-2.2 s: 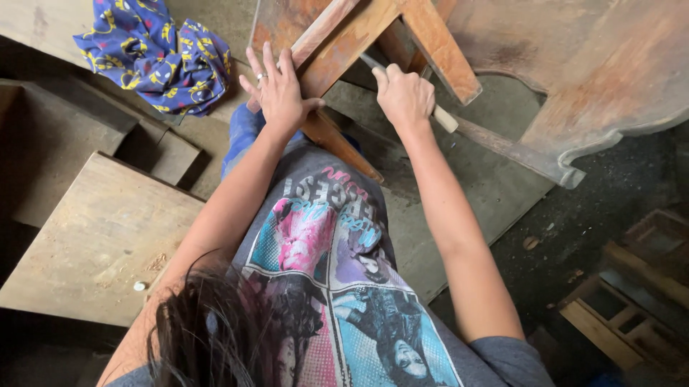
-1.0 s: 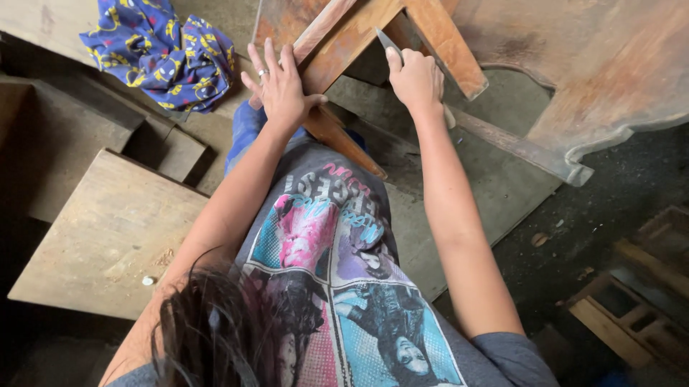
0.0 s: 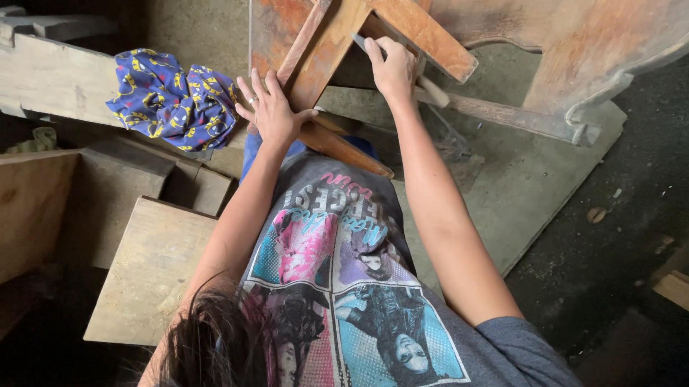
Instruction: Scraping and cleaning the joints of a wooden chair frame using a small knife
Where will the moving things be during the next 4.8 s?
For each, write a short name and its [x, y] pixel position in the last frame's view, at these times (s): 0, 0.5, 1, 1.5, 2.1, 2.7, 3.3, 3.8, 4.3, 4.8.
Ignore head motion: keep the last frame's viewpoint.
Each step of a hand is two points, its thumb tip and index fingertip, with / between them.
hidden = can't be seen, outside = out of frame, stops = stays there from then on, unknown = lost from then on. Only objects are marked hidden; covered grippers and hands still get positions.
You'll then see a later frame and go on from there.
small knife with a pale curved handle: [402, 69] [401, 71] [410, 63] [417, 57] [412, 63] [415, 63] [416, 60] [416, 62] [409, 64] [407, 69]
right hand: [368, 43]/[370, 51] [352, 52]/[368, 61] [361, 43]/[377, 53] [364, 39]/[382, 50] [361, 44]/[380, 53] [362, 45]/[380, 56] [360, 46]/[380, 55] [362, 47]/[380, 57] [357, 51]/[375, 62] [353, 53]/[372, 64]

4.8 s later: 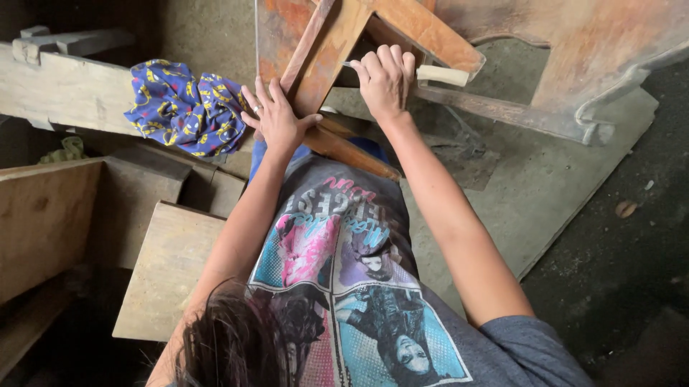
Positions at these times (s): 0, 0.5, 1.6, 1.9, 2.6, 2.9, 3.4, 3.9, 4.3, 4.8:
small knife with a pale curved handle: [407, 70] [410, 70] [408, 72] [408, 71] [419, 59] [415, 61] [421, 57] [424, 53] [416, 60] [413, 61]
right hand: [351, 57]/[372, 67] [357, 55]/[374, 65] [353, 58]/[374, 67] [352, 60]/[373, 70] [364, 43]/[382, 55] [362, 38]/[381, 50] [369, 40]/[384, 50] [373, 34]/[384, 45] [367, 41]/[381, 52] [361, 39]/[377, 52]

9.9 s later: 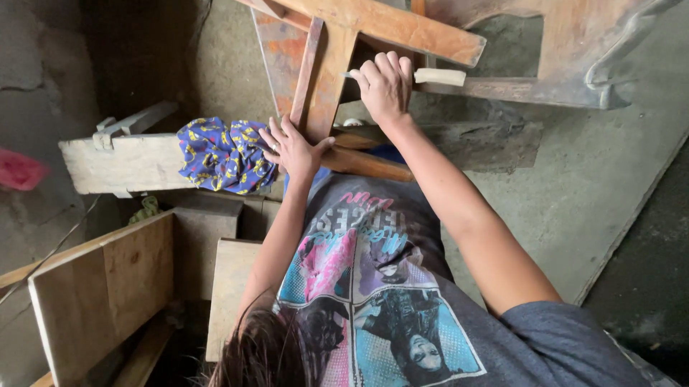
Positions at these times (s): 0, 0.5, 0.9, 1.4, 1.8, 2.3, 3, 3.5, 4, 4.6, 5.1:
small knife with a pale curved handle: [405, 75] [413, 81] [450, 169] [479, 213] [464, 168] [417, 112] [368, 72] [365, 74] [366, 74] [362, 85] [357, 90]
left hand: [335, 142]/[286, 118] [337, 143]/[280, 112] [363, 116]/[334, 83] unknown
right hand: [352, 71]/[368, 77] [364, 77]/[379, 81] [432, 153]/[441, 159] [462, 183]/[467, 190] [449, 147]/[452, 154] [392, 105]/[398, 114] [333, 68]/[325, 59] [329, 75]/[322, 72] [330, 76]/[321, 73] [328, 84]/[319, 81] [324, 87]/[314, 86]

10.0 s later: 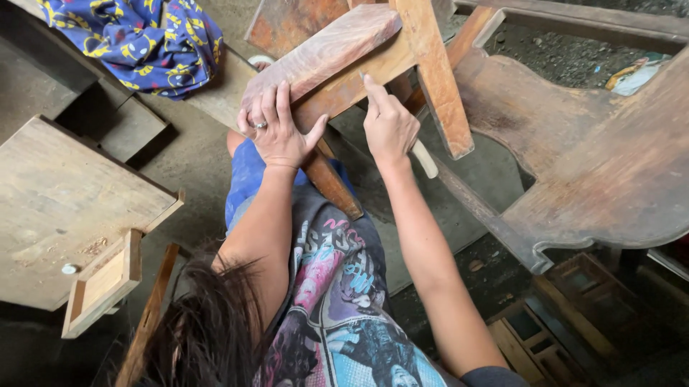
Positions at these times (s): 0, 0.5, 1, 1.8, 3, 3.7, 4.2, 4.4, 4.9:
small knife with a pale curved handle: [399, 126] [409, 118] [412, 119] [408, 120] [402, 124] [387, 131] [383, 134] [409, 120] [419, 191]
left hand: [326, 116]/[283, 85] [328, 117]/[285, 87] [328, 117]/[285, 87] [327, 116]/[284, 84] [327, 117]/[284, 86] [326, 116]/[284, 85] [326, 116]/[284, 86] [328, 117]/[284, 88] [335, 128]/[311, 100]
right hand: [368, 97]/[359, 86] [381, 91]/[367, 77] [380, 94]/[367, 79] [375, 91]/[365, 79] [366, 98]/[356, 87] [358, 104]/[346, 93] [354, 106]/[342, 95] [390, 85]/[388, 70] [429, 165]/[439, 148]

